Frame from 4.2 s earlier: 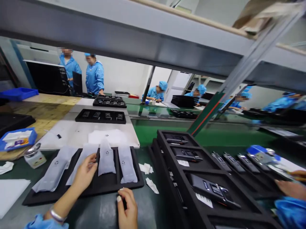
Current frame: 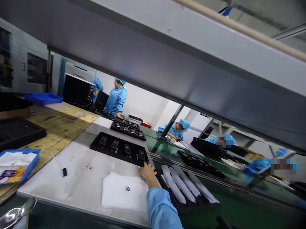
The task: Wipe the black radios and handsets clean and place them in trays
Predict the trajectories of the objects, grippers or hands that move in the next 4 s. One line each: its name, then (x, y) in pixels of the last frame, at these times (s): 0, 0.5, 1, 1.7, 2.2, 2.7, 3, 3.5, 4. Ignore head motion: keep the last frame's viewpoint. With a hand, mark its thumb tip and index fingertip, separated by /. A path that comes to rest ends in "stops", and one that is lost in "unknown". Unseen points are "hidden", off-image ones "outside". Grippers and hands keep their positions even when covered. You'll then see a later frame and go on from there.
black foam tray with white labels: (120, 149) (121, 154) (114, 186) (102, 227) outside outside outside outside outside
right hand: (140, 167)/(144, 162) (140, 172)/(143, 171) (109, 225)/(119, 215) outside/(151, 225) outside unknown

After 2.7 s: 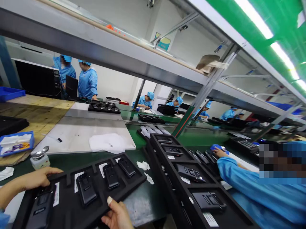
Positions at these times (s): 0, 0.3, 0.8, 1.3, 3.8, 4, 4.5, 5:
black foam tray with white labels: (84, 194) (86, 203) (88, 200) (94, 197) (96, 198) (100, 207) stops
black handheld radio: (42, 207) (42, 207) (42, 207) (42, 207) (42, 207) (42, 207) (53, 194) (68, 198)
black handheld radio: (87, 189) (87, 189) (87, 189) (87, 189) (87, 189) (87, 189) (83, 197) (85, 193)
right hand: (109, 197)/(108, 199) outside (142, 186)/(142, 182) (132, 161)/(132, 157) (142, 193)/(140, 188) (140, 193)/(140, 188) (83, 212)/(89, 185) (92, 199)/(98, 181)

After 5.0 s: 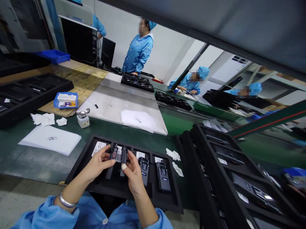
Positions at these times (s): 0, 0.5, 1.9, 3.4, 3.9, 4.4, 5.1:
black handheld radio: (111, 162) (118, 163) (120, 176) hidden (112, 150) (107, 148) (102, 144)
black handheld radio: (124, 162) (124, 162) (127, 178) (124, 172) (130, 157) (134, 145) (125, 151)
black handheld radio: (163, 176) (163, 176) (163, 176) (163, 176) (163, 176) (163, 176) (163, 169)
left hand: (115, 159)/(111, 145) (119, 155)/(117, 150) (114, 182)/(119, 165) unknown
right hand: (124, 164)/(128, 151) (128, 160)/(126, 152) (122, 184)/(127, 164) (130, 164)/(125, 157) unknown

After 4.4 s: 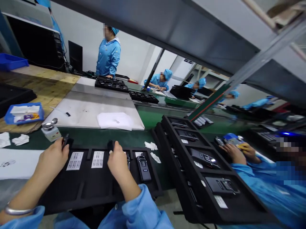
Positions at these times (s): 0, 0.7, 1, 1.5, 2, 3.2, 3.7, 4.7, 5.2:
black handheld radio: (82, 158) (76, 157) stops
black handheld radio: (111, 148) (104, 156) stops
black handheld radio: (126, 162) (126, 162) (127, 163) (128, 164) (126, 164) (129, 175) (121, 163) (120, 171) (116, 152)
black handheld radio: (143, 168) (142, 164) (141, 164) (132, 165) (130, 165) (135, 175) (135, 164) (131, 172) (149, 155)
right hand: (108, 154)/(113, 142) (139, 161)/(142, 151) (141, 170)/(144, 157) (136, 162)/(134, 155) (132, 163)/(131, 156) (130, 183)/(132, 162) (139, 159)/(135, 153) (134, 162)/(129, 161) (149, 154)/(149, 147)

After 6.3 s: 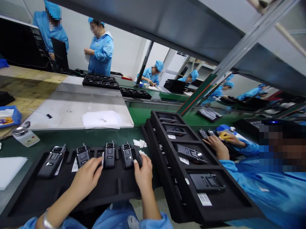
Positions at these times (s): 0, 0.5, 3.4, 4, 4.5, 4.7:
black foam tray with white labels: (86, 181) (80, 184) (79, 179) stops
black handheld radio: (52, 162) (52, 162) (52, 162) (56, 159) (35, 181) (33, 181)
crumpled white wipe: (142, 153) (142, 153) (124, 151) (71, 166) (81, 159) (79, 155)
left hand: (100, 167)/(104, 159) (89, 204)/(95, 191) (56, 187)/(61, 174) (57, 161)/(50, 147) (45, 180)/(26, 164) (45, 180)/(28, 165)
right hand: (137, 160)/(140, 154) (143, 177)/(143, 166) (121, 154)/(122, 151) (78, 168)/(70, 166) (82, 159)/(81, 156) (80, 153)/(81, 152)

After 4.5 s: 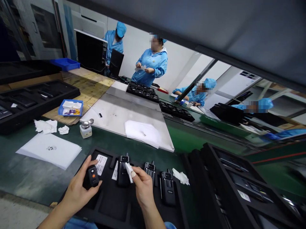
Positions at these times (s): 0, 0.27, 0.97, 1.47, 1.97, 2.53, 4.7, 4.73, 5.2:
black handheld radio: (93, 176) (92, 175) (107, 154) (99, 160) stops
crumpled white wipe: (130, 172) (130, 167) (125, 170) (131, 179) (138, 197) (134, 199) (85, 125) (84, 125) (82, 126)
left hand: (97, 177)/(89, 156) (97, 177)/(89, 157) (110, 153)/(104, 142) (130, 181)/(129, 180) (135, 193)/(134, 197) (132, 192)/(129, 196) unknown
right hand: (132, 172)/(130, 168) (133, 167)/(130, 163) (128, 171)/(125, 167) (138, 189)/(134, 180) (143, 202)/(142, 189) (146, 193)/(140, 195) (88, 127)/(85, 128) (86, 127)/(83, 128) (83, 127)/(83, 129)

